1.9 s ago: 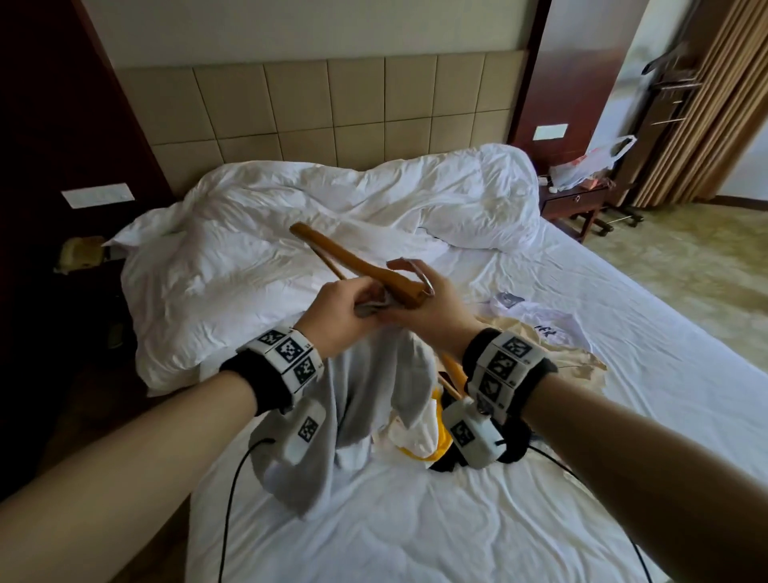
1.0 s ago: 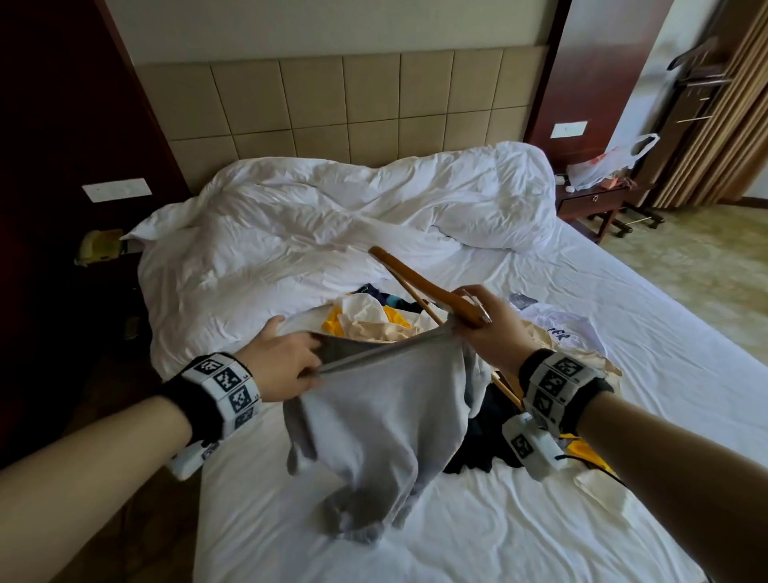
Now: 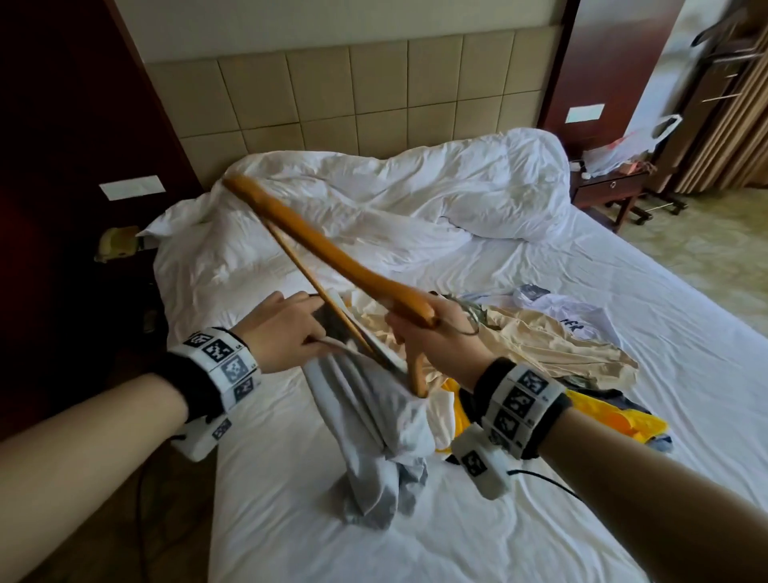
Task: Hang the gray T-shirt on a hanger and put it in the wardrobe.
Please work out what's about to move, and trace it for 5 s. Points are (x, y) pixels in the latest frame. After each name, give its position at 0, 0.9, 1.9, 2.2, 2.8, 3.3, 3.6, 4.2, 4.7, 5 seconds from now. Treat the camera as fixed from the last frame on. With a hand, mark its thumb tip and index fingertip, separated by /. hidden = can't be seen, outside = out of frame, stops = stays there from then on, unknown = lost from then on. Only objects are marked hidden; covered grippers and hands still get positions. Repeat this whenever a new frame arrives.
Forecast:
gray T-shirt: (372, 427) (383, 414) (385, 428) (372, 434) (389, 438) outside outside hidden hidden hidden
wooden hanger: (406, 304) (431, 345) (384, 323) (379, 327) (386, 335) outside hidden hidden hidden hidden
left hand: (336, 345)/(305, 355) (288, 331)/(278, 330) (327, 361)/(326, 346) (327, 371)/(323, 361) (338, 399)/(326, 389) outside unknown
right hand: (391, 314)/(380, 297) (433, 364)/(428, 364) (446, 360)/(456, 352) (464, 383)/(456, 372) (440, 364)/(452, 355) (152, 507)/(160, 492) unknown

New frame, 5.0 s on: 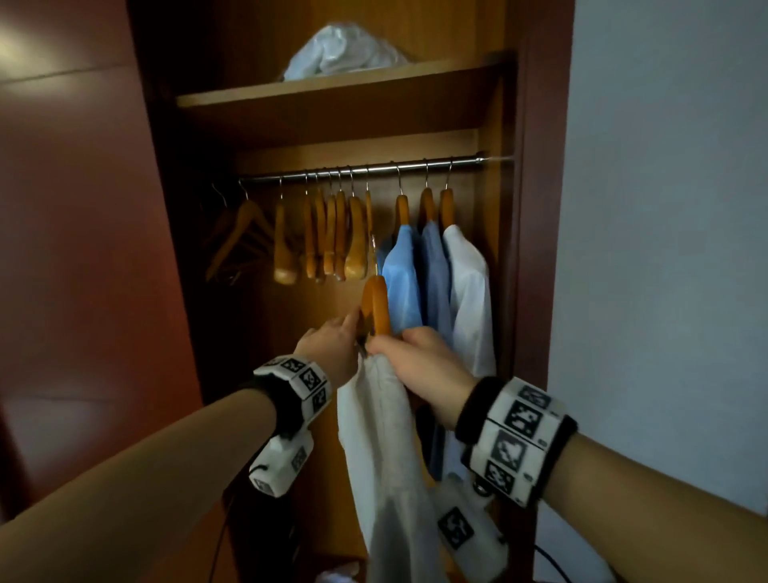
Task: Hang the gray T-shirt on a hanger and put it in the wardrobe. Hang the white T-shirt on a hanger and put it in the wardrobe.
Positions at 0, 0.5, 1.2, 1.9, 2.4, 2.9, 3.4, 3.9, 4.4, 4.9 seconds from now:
gray T-shirt: (390, 469) (403, 383) (397, 314) (385, 331) (379, 351) (379, 351) (379, 351) (379, 351) hidden hidden
wooden hanger: (376, 303) (391, 257) (373, 190) (370, 207) (371, 207) (371, 207) (371, 207) hidden hidden hidden
thin wooden hanger: (368, 216) (368, 216) (368, 216) (368, 216) (359, 190) (384, 225) (388, 329) outside hidden hidden
left hand: (360, 350)/(359, 307) (377, 286)/(388, 247) (359, 258)/(362, 229) (353, 258)/(357, 235) (362, 236)/(359, 232) (355, 298)/(351, 270) (323, 360)/(313, 316) outside unknown
right hand: (367, 343)/(366, 358) (374, 278)/(380, 285) (353, 202)/(371, 207) (358, 226)/(376, 240) (366, 240)/(372, 253) (357, 269)/(354, 278) (345, 417)/(339, 426) outside unknown

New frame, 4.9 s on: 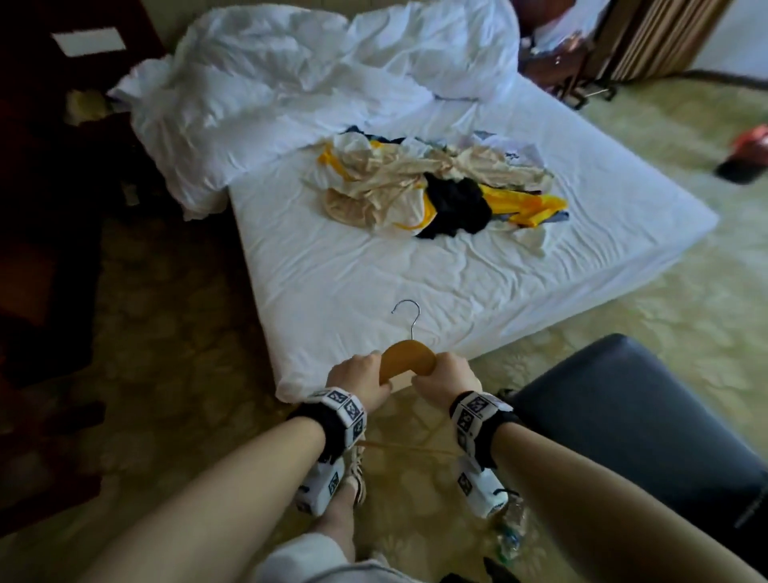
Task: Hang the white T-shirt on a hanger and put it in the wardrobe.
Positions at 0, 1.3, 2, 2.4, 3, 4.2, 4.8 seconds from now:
thin wooden hanger: (407, 357) (470, 147) (455, 189) (450, 168) (440, 55) outside outside
white T-shirt: hidden (421, 183) (402, 210) (408, 196) (427, 101) (450, 42) (462, 29)
beige T-shirt: (378, 186) (378, 186) (378, 186) (378, 186) (410, 135) outside outside
left hand: (392, 378)/(380, 367) (434, 193)/(426, 185) (422, 217)/(411, 220) (415, 202)/(408, 211) (425, 67)/(421, 84) (449, 13)/(428, 10) outside
right hand: (420, 380)/(425, 384) (464, 161)/(463, 172) (455, 203)/(453, 217) (452, 189)/(447, 192) (432, 93)/(435, 65) outside outside

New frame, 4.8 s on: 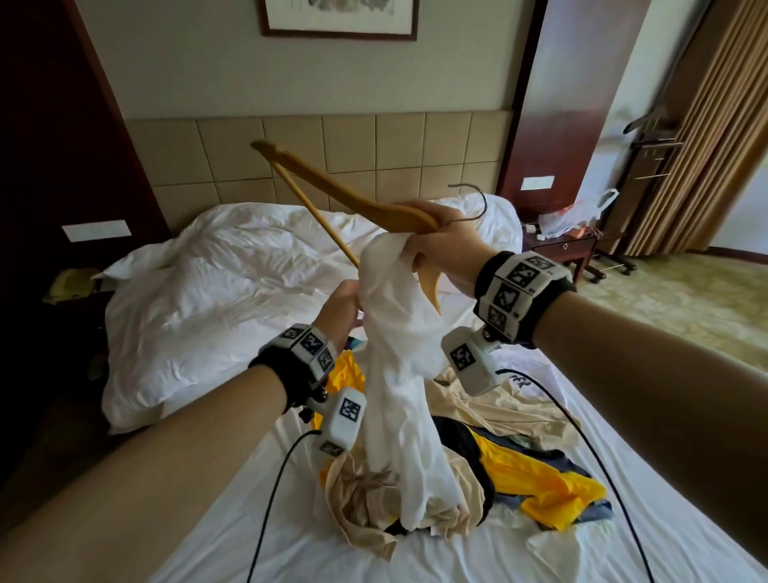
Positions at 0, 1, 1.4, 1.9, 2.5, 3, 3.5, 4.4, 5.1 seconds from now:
thin wooden hanger: (408, 220) (408, 272) (413, 247) (460, 260) (423, 191) (395, 291) (447, 319) (413, 296) (414, 244)
white T-shirt: (400, 373) (381, 397) (385, 404) (384, 365) (351, 406) (362, 410) (387, 431) (392, 416) (376, 397)
left hand: (372, 300)/(383, 296) (393, 282)/(402, 282) (394, 337)/(381, 334) (355, 321)/(328, 333) (354, 316)/(337, 318) (328, 317)/(293, 319) (272, 356)/(276, 352) (371, 370)/(386, 360) (355, 287)/(355, 267)
right hand: (412, 256)/(388, 214) (394, 293)/(395, 266) (405, 268)/(403, 242) (452, 265)/(453, 259) (415, 165)/(400, 175) (381, 287)/(377, 289) (427, 312)/(429, 328) (383, 298)/(397, 318) (391, 233)/(398, 254)

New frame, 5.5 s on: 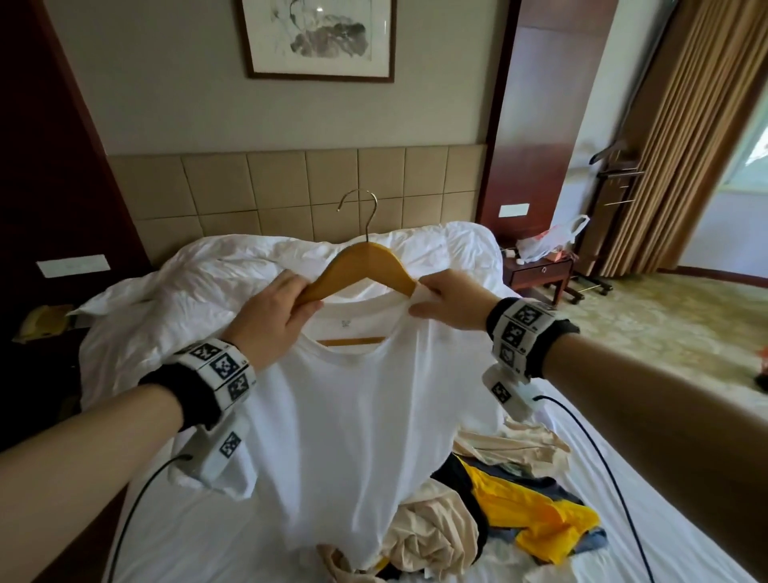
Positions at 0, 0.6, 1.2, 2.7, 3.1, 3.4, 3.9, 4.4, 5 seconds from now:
thin wooden hanger: (365, 262) (302, 266) (56, 393) hidden hidden hidden hidden hidden hidden
white T-shirt: (360, 421) (335, 430) (264, 527) hidden hidden hidden hidden hidden hidden
left hand: (320, 299)/(311, 296) (263, 310)/(253, 296) (81, 413)/(82, 426) unknown
right hand: (410, 312)/(420, 308) (398, 329)/(411, 329) (181, 458)/(226, 462) unknown

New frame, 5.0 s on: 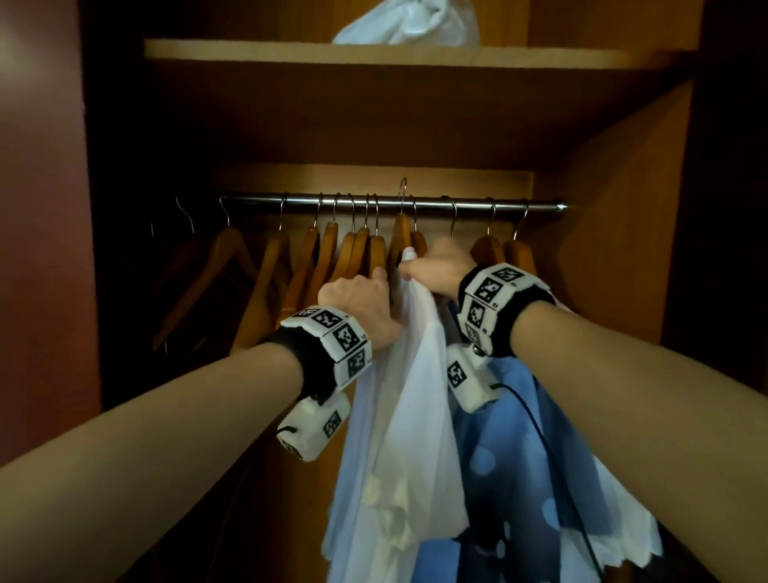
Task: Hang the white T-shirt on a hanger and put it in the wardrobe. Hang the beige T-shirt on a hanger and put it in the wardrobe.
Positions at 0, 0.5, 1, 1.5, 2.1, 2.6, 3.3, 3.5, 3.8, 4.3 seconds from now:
thin wooden hanger: (401, 232) (392, 251) (391, 252) (391, 252) (391, 252) hidden hidden hidden hidden hidden
white T-shirt: (408, 433) (398, 447) (397, 499) (397, 499) (397, 499) hidden hidden hidden hidden hidden
thick wooden hanger: (377, 252) (375, 258) (382, 243) (402, 284) outside hidden hidden hidden hidden hidden
left hand: (394, 318)/(377, 289) (396, 308)/(372, 295) (401, 298)/(376, 259) (329, 474)/(307, 419) outside unknown
right hand: (400, 269)/(413, 273) (393, 300)/(404, 309) (417, 296)/(430, 303) (311, 408)/(315, 403) unknown

